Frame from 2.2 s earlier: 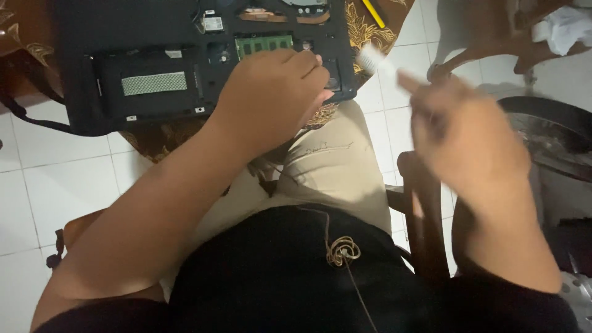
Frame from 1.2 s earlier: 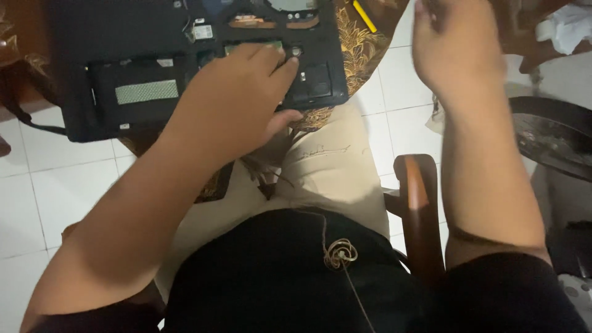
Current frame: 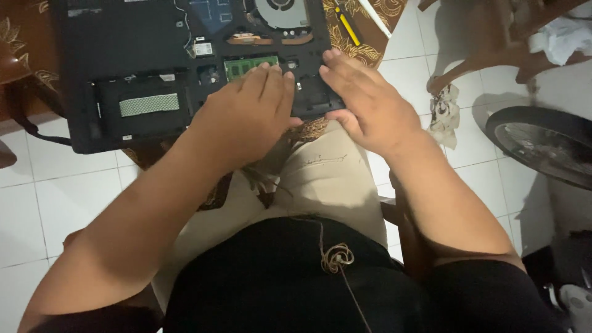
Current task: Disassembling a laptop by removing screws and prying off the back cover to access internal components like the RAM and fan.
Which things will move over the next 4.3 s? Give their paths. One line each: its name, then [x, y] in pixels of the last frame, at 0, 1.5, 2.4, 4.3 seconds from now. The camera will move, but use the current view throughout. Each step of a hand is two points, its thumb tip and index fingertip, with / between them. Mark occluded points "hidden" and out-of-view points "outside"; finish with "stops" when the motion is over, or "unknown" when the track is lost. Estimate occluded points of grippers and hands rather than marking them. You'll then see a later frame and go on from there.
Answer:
black laptop: [196, 57] [203, 53] [196, 41] [238, 46]
left hand: [301, 118]/[289, 77] [211, 70]/[200, 73] [215, 118]/[202, 95] [134, 37]/[120, 35]
right hand: [327, 114]/[323, 71] [349, 68]/[334, 35] [341, 91]/[327, 53] [326, 78]/[302, 82]

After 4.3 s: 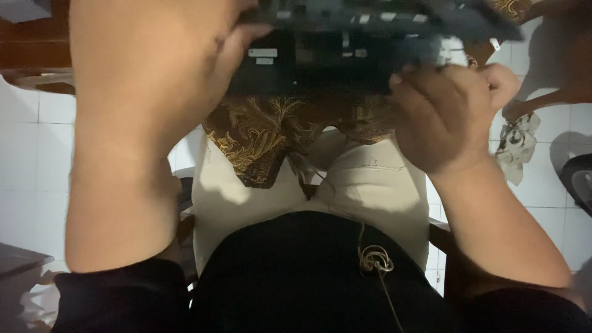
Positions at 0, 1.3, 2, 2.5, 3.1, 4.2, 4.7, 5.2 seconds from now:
black laptop: [342, 37] [303, 31] [302, 29] [303, 29] [299, 28] [298, 32] [300, 32] [305, 28]
left hand: [250, 14]/[239, 9] [271, 114]/[264, 107] [239, 110]/[219, 105] [224, 121]/[221, 89] [217, 127]/[194, 93] [198, 114]/[176, 76] [171, 104]/[197, 81] [219, 128]/[204, 100]
right hand: [422, 86]/[393, 85] [353, 107]/[351, 103] [363, 101]/[352, 101] [367, 99]/[356, 93] [362, 98]/[355, 94] stops

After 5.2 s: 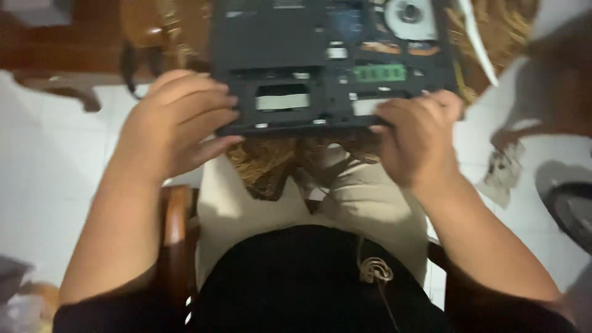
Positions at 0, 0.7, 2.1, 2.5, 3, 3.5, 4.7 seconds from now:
black laptop: [333, 54] [334, 53] [335, 53] [334, 54] [333, 56] [332, 58] [293, 60]
left hand: [246, 138]/[236, 112] [246, 136]/[236, 122] [251, 138]/[234, 120] [311, 136]/[312, 104] [314, 136]/[308, 108] [340, 145]/[341, 105] [254, 87]/[244, 98]
right hand: [377, 122]/[376, 113] [371, 124]/[371, 117] [381, 116]/[377, 114] [379, 121]/[372, 121] [359, 129]/[371, 118] [353, 136]/[363, 121] [377, 140]/[385, 112]

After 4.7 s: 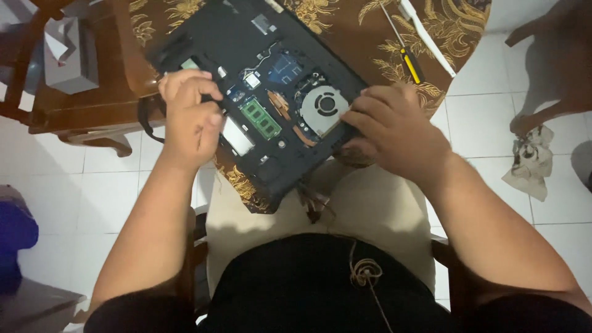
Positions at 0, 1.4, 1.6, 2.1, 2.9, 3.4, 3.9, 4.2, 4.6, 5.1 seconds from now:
black laptop: [261, 85] [288, 73] [296, 67] [293, 67] [293, 72] stops
left hand: [213, 113]/[217, 123] [229, 72]/[218, 49] [246, 63]/[233, 44] [328, 154]/[326, 118] [330, 140]/[323, 115] [317, 119]/[318, 110] [324, 127]/[321, 109] [316, 120]/[317, 108] [321, 127]/[316, 107] [321, 124]/[319, 108]
right hand: [345, 143]/[346, 117] [336, 162]/[346, 95] [341, 155]/[357, 85] [370, 45]/[360, 39] [336, 87]/[339, 89] [317, 88]/[315, 88] [347, 97]/[324, 98] [346, 94]/[324, 99] [342, 89]/[322, 92] [340, 86]/[321, 91]

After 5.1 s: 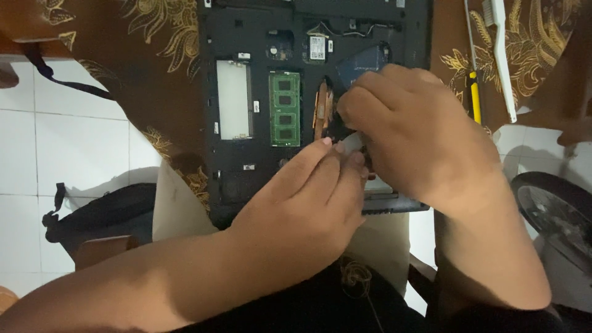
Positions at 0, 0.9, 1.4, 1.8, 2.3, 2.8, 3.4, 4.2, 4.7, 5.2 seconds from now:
black laptop: [314, 80] [314, 80] [314, 80] [314, 80] [314, 80] [314, 80] [314, 52] [312, 70] [307, 74] [308, 76]
silver laptop cooling fan: [353, 144] [353, 144] [353, 144] [353, 144] [373, 165] [428, 103] outside hidden hidden hidden
left hand: [370, 201]/[364, 162] [353, 165]/[362, 151] [338, 118]/[328, 132] [335, 127]/[331, 130] [378, 140]/[374, 117] [421, 108]/[424, 25] [297, 209]/[292, 175] [305, 179]/[327, 171] [351, 161]/[385, 143] [360, 165]/[367, 164]
right hand: [391, 124]/[366, 130] [457, 50]/[450, 57] [458, 66]/[438, 68] [422, 65]/[431, 47] [434, 62]/[442, 50] [476, 106]/[480, 27] outside [458, 95]/[465, 72] [425, 231]/[410, 170] [412, 225]/[410, 163]

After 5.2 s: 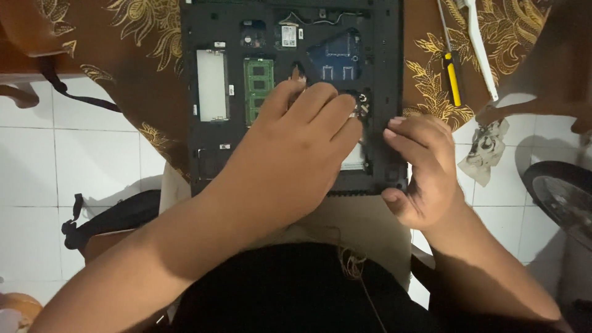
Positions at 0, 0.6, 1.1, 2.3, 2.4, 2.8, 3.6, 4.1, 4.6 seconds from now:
left hand: [335, 137]/[343, 136] [342, 163]/[345, 130] [339, 132]/[326, 147] [343, 176]/[344, 109] [345, 175]/[342, 105] [332, 156]/[318, 75] [328, 151]/[312, 73] stops
right hand: [393, 194]/[389, 137] [388, 191]/[386, 134] [390, 190]/[390, 134] [389, 188]/[387, 137] [390, 189]/[388, 137] [389, 125]/[391, 107] [352, 101]/[352, 100] [339, 104]/[353, 102] [358, 92]/[360, 87]

